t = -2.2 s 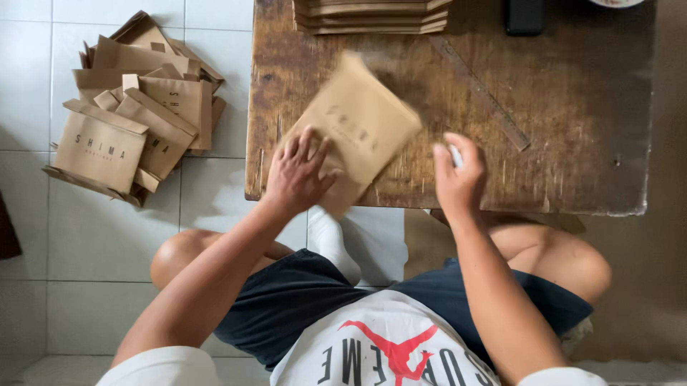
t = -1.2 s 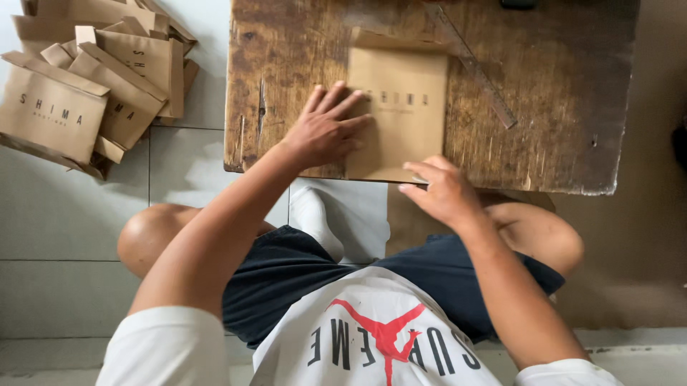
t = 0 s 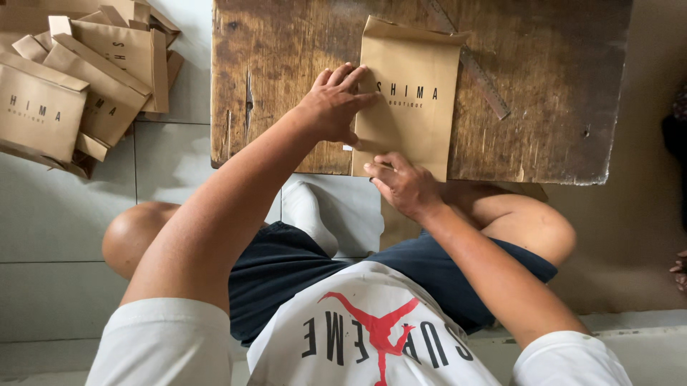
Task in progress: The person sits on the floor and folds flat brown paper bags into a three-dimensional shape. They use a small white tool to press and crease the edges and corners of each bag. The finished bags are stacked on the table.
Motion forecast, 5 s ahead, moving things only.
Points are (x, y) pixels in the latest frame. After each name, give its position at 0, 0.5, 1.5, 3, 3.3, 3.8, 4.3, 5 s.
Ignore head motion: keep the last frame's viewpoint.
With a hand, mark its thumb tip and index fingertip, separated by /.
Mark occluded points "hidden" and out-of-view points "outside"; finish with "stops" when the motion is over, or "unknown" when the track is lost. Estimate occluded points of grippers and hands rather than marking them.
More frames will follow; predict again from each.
brown SHIMA paper bag: (407, 101) (408, 100) (409, 96) (334, 104) (319, 102) stops
small white creasing tool: (375, 178) (374, 177) (386, 134) (410, 150) (382, 150) (384, 145) (387, 139) (385, 78)
left hand: (364, 152)/(382, 96) (357, 151)/(380, 97) (359, 150)/(379, 96) (358, 156)/(349, 134) (351, 139)/(365, 105) (370, 145)/(372, 101) stops
right hand: (379, 181)/(370, 168) (378, 180)/(371, 166) (380, 145)/(378, 131) (405, 152)/(403, 138) (376, 151)/(380, 134) (371, 151)/(383, 117) (372, 146)/(380, 113) (375, 74)/(377, 60)

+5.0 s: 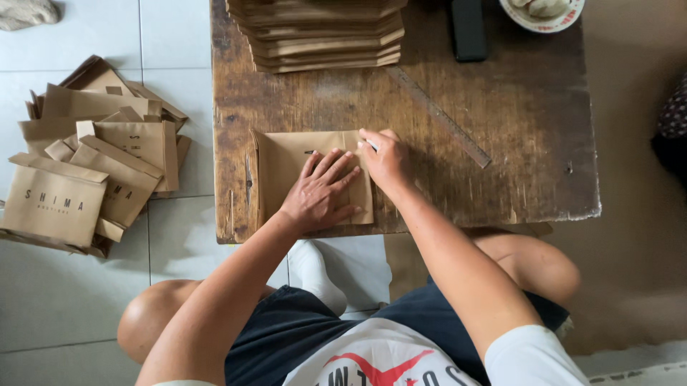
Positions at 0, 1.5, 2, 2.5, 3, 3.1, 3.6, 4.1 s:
brown SHIMA paper bag: (315, 177) (311, 172) (312, 176) (319, 189) (317, 190) (310, 191) (304, 188) (314, 174)
small white creasing tool: (370, 145) (367, 113) (378, 240) (389, 208) (400, 177) (412, 186) (375, 213) (386, 192)
left hand: (358, 211)/(359, 169) (352, 217)/(360, 154) (355, 221)/(363, 162) (334, 212)/(337, 188) (341, 221)/(334, 183) (333, 216)/(331, 191) (350, 190)/(351, 189) (351, 229)/(346, 225)
right hand: (360, 143)/(361, 130) (363, 118)/(367, 117) (385, 236)/(379, 239) (347, 241)/(344, 243) (392, 176)/(395, 171) (401, 189)/(406, 184) (366, 214)/(368, 207) (390, 191)/(378, 179)

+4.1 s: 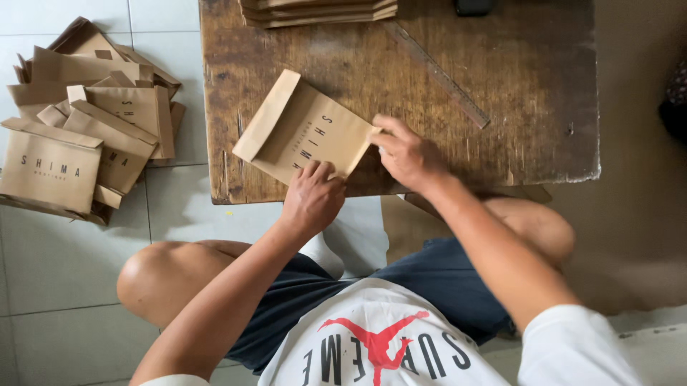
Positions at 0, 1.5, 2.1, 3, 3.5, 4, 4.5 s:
brown SHIMA paper bag: (308, 133) (277, 166) stops
small white creasing tool: (382, 150) (338, 180) (345, 200) (323, 108) (355, 179) (362, 157) (328, 124)
left hand: (346, 190)/(342, 187) (314, 163)/(324, 135) (323, 158)/(312, 134) (331, 177)/(307, 126) (332, 189)/(310, 125) stops
right hand: (386, 150)/(373, 137) (337, 182)/(331, 171) (343, 196)/(336, 191) (310, 121)/(322, 121) (347, 189)/(351, 182) (352, 158)/(357, 161) (318, 125)/(320, 125)

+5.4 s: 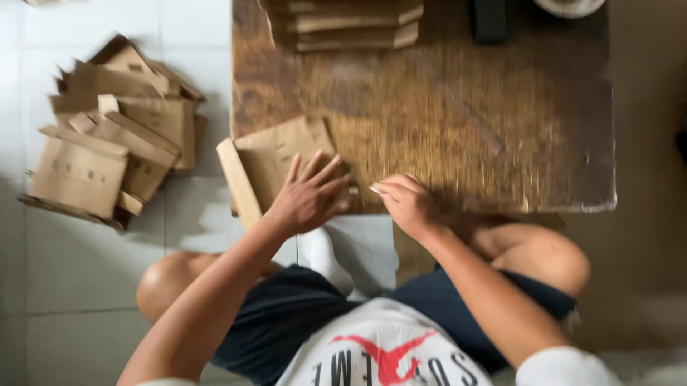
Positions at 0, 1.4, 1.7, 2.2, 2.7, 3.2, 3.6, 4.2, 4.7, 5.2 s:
brown SHIMA paper bag: (284, 172) (124, 123) stops
brown SHIMA paper bag: hidden (333, 158) (323, 167) (323, 167) (323, 171) (321, 171) (316, 155) (332, 169) (328, 161) (317, 176)
small white creasing tool: (378, 190) (420, 162) (382, 168) (391, 195) (392, 194) (380, 119) (379, 127) (376, 141) (370, 211) (383, 182)
left hand: (341, 208)/(344, 170) (338, 202)/(336, 182) (348, 186)/(346, 166) (371, 184)/(368, 147) (374, 195)/(370, 151) (370, 192)/(369, 147) (369, 177)/(364, 136) (372, 223)/(360, 216) (354, 183)/(349, 159) (358, 178)/(372, 157)
right hand: (382, 193)/(375, 190) (412, 168)/(415, 156) (378, 171)/(374, 151) (375, 203)/(385, 170) (377, 199)/(386, 171) (373, 122)/(379, 116) (390, 190)/(388, 190) (373, 144)/(374, 139) (376, 207)/(376, 212) (378, 182)/(373, 171)

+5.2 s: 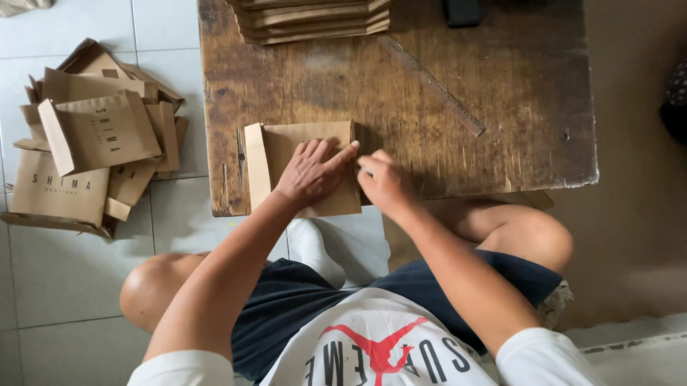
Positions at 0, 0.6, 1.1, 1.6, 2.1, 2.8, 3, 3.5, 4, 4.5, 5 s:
brown SHIMA paper bag: (303, 169) (304, 171) (306, 174) (295, 156) (300, 152) (52, 155) stops
brown SHIMA paper bag: hidden hidden hidden hidden hidden outside outside outside (313, 155) (302, 160) (312, 156)
small white creasing tool: (366, 172) (374, 185) (364, 160) (361, 183) (357, 209) (196, 174) (252, 52) (306, 136) (349, 203) (364, 152) (366, 173)
left hand: (339, 169)/(352, 147) (348, 193)/(347, 142) (347, 197)/(345, 145) (337, 184)/(335, 126) (339, 187)/(338, 151) (122, 208)/(91, 179) (176, 146)/(172, 144) (297, 47)/outside (329, 207)/(326, 184) (339, 169)/(350, 142) (347, 171)/(338, 145)
right hand: (361, 172)/(356, 161) (362, 189)/(366, 171) (357, 158)/(357, 154) (348, 146)/(343, 146) (361, 207)/(354, 207) (187, 181)/(194, 172) (245, 61)/(252, 59) outside (347, 194)/(341, 188) (365, 161)/(355, 141) (370, 166)/(360, 156)

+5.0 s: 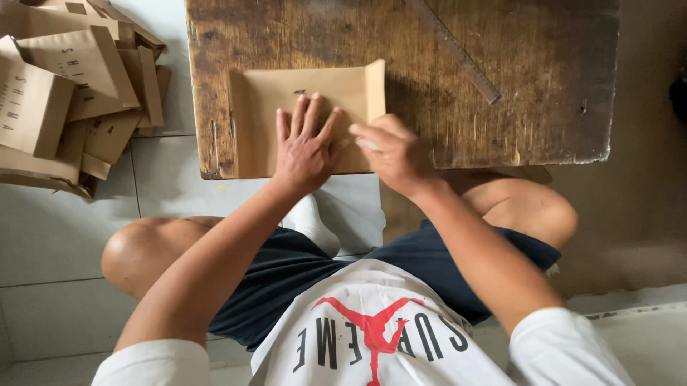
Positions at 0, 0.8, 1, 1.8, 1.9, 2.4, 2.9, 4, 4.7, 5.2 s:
brown SHIMA paper bag: (307, 121) (299, 105) (314, 109) (333, 83) (334, 83) (338, 82) (348, 87) (344, 87) (344, 87) (346, 107)
small white creasing tool: (366, 143) (361, 156) (350, 159) (342, 146) (344, 145) (330, 162) (328, 163) (318, 163) hidden hidden
left hand: (345, 140)/(336, 110) (300, 114)/(300, 81) (310, 122)/(308, 81) (309, 128)/(297, 117) (308, 123)/(295, 114) (308, 101)/(292, 78) (309, 98)/(294, 48) (313, 137)/(306, 81) (314, 141)/(306, 81) (314, 157)/(302, 84)
right hand: (370, 135)/(360, 124) (348, 152)/(343, 140) (344, 159)/(337, 145) (337, 142)/(336, 126) (331, 146)/(334, 127) (330, 168)/(324, 159) (319, 166)/(317, 160) (315, 163)/(321, 150) (334, 157)/(326, 159) (319, 101)/(313, 95)

